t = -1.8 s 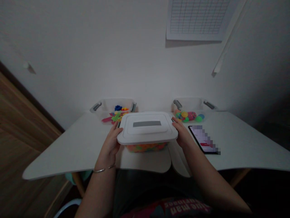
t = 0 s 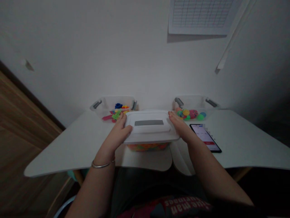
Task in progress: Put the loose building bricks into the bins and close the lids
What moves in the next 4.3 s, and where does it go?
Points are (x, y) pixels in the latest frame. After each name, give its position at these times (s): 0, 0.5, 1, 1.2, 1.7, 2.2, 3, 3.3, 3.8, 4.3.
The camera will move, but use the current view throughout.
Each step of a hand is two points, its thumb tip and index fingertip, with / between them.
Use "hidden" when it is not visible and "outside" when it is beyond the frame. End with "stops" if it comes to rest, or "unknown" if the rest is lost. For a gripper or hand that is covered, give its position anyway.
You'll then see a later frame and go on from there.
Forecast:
lidded clear bin of orange and multicolored pieces: (149, 132) (150, 131) (149, 130) (148, 131) (135, 131) (135, 131) (136, 131) (137, 135) (143, 138) (158, 136)
white lid with gray handle: hidden hidden hidden hidden (169, 115) (169, 116) (164, 103) (151, 113) (145, 118) (161, 115)
white lid with two gray tabs: hidden hidden hidden hidden hidden hidden (163, 105) (151, 117) (145, 123) (161, 120)
left hand: (131, 126)/(129, 114) (124, 123)/(127, 117) unknown
right hand: (168, 120)/(165, 116) (175, 117)/(171, 112) (173, 117)/(170, 112) (174, 117)/(170, 113) (167, 126)/(165, 123) (169, 127)/(169, 127) (182, 116)/(182, 116) (171, 125)/(173, 126) (164, 135)/(166, 135) (171, 132)/(172, 128)

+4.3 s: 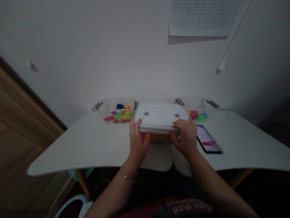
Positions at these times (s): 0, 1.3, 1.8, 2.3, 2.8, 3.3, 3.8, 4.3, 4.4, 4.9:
lidded clear bin of orange and multicolored pieces: (159, 136) (155, 119) (156, 116) (153, 118) stops
clear bin of blue, red and green bricks: (117, 111) (117, 111) (117, 111) (116, 114) (110, 134) (131, 141) (144, 140) (148, 140) stops
white lid with gray handle: (161, 115) (155, 105) (158, 101) (156, 102) stops
white lid with two gray tabs: (161, 120) (155, 109) (158, 105) hidden hidden hidden hidden hidden hidden hidden
left hand: (147, 132)/(141, 119) (141, 117)/(135, 103) (143, 114)/(137, 100) (131, 113)/(131, 108) (132, 128)/(132, 123) (159, 147)/(159, 138) (169, 154)/(175, 140) (136, 133)/(133, 126) (140, 134)/(134, 124) (145, 139)/(139, 124)
right hand: (172, 132)/(172, 128) (166, 115)/(162, 113) (160, 113)/(162, 104) (160, 111)/(163, 105) (163, 111)/(162, 106) (163, 111)/(163, 107) (166, 110)/(166, 110) (167, 109)/(166, 108) (166, 110)/(165, 109) (164, 107)/(164, 107)

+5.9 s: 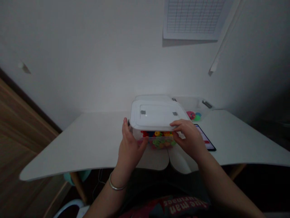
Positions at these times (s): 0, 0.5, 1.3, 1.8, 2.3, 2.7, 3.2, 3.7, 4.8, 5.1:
clear bin of blue, red and green bricks: (157, 137) (160, 142) (160, 142) (160, 142) (160, 142) (160, 142) (160, 144) stops
white lid with gray handle: (159, 114) (158, 122) (160, 122) (156, 112) (158, 121) (159, 123) (158, 124) stops
left hand: (146, 137)/(126, 119) (134, 133)/(132, 121) (133, 125)/(126, 116) (134, 125)/(120, 109) (138, 126)/(133, 117) (136, 126)/(135, 121) (135, 127)/(133, 123) (133, 127)/(135, 121) (132, 129)/(130, 117) (135, 128)/(134, 116)
right hand: (175, 131)/(172, 134) (176, 139)/(175, 140) (187, 123)/(188, 111) (188, 115)/(191, 113) (186, 120)/(183, 118) (186, 122)/(182, 121) (185, 123)/(182, 122) (185, 121)/(178, 120) (180, 126)/(178, 114) (178, 128)/(176, 115)

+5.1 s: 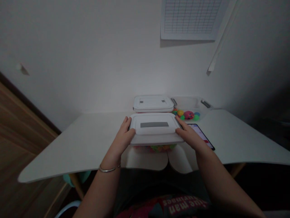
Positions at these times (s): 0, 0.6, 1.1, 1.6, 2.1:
clear bin of blue, red and green bricks: (155, 147) (155, 148) (150, 145) (123, 145) (112, 143)
white lid with gray handle: (155, 127) (155, 127) (150, 125) (125, 125) (110, 124)
left hand: (133, 130)/(131, 117) (135, 130)/(134, 118) (144, 133)/(146, 129) (145, 132)/(145, 128) (128, 130)/(129, 126)
right hand: (175, 129)/(174, 116) (176, 124)/(175, 115) (180, 124)/(179, 117) (153, 130)/(153, 123) (158, 134)/(155, 130)

